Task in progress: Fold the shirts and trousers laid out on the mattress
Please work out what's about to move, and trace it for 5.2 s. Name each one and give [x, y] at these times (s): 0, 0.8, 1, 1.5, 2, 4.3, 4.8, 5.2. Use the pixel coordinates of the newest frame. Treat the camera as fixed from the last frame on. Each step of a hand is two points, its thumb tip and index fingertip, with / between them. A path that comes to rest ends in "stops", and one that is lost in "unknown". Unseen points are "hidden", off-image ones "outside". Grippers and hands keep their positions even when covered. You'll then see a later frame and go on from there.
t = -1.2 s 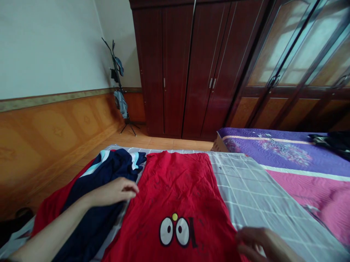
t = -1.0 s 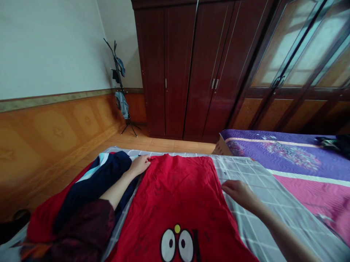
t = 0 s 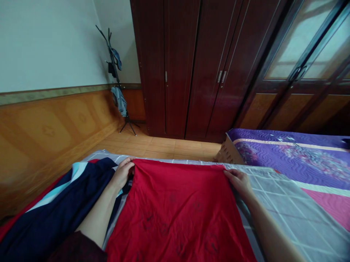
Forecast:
red T-shirt with cartoon eyes: [179, 224] [181, 225] [181, 225] [182, 224] [180, 225] [177, 223] [177, 221] [172, 223]
left hand: [135, 163]/[138, 162] [138, 168]/[134, 173] [141, 167]/[138, 173] [137, 177]/[136, 175] [135, 165]/[132, 166] [139, 169]/[137, 169] [138, 166]/[137, 165] unknown
right hand: [225, 171]/[224, 175] [227, 170]/[226, 175] [226, 170]/[225, 173] [226, 171]/[224, 173] [226, 171]/[224, 172] [228, 168]/[228, 174] [232, 172]/[230, 175] [226, 171]/[226, 174]

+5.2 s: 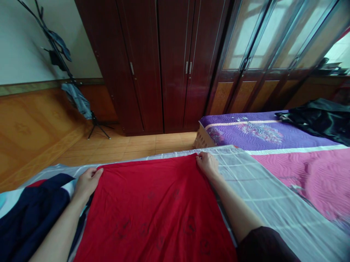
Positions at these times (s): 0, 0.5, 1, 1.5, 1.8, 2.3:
red T-shirt with cartoon eyes: [155, 220] [157, 223] stops
right hand: [198, 156]/[198, 159] [196, 154]/[195, 154] [197, 153]/[196, 153] [197, 155]/[197, 154] [185, 161]/[183, 158] [178, 167]/[179, 157]

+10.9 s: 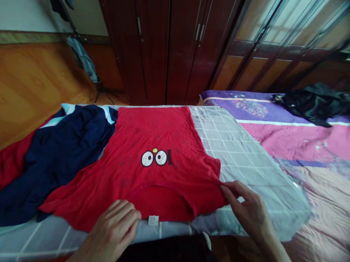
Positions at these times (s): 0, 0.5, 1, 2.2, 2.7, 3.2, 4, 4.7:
red T-shirt with cartoon eyes: [155, 149] [155, 147] [156, 145] [155, 144] [156, 141] [148, 138] [149, 135] [150, 132]
left hand: [136, 216]/[141, 224] [189, 214]/[196, 205] [178, 189]/[180, 194] [160, 174]/[165, 177] [154, 144]/[153, 132] [152, 140]/[140, 130] [153, 139]/[142, 130] [151, 137]/[148, 131]
right hand: [220, 187]/[218, 189] [212, 172]/[206, 162] [217, 196]/[208, 178] [187, 154]/[184, 156] [190, 132]/[195, 125] unknown

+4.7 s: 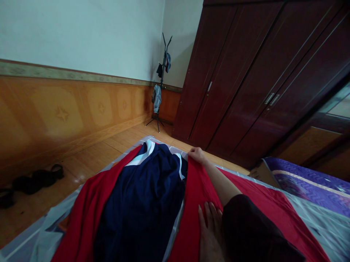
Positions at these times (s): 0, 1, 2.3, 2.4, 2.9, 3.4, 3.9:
red T-shirt with cartoon eyes: [235, 229] [242, 233] [249, 252] [249, 255] [251, 259] [247, 253] [249, 256]
left hand: [230, 234]/[221, 213] [236, 235]/[213, 205] stops
right hand: [187, 153]/[188, 151] [187, 175]/[186, 162] [228, 181]/[231, 173] [234, 181]/[238, 174] [253, 203]/[255, 190] [277, 210]/[282, 202] [282, 209]/[288, 202]

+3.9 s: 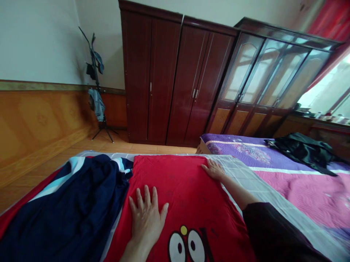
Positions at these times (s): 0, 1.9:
left hand: [164, 204]/[154, 188] [157, 198]/[153, 182]
right hand: [200, 165]/[204, 159] [194, 183]/[194, 172]

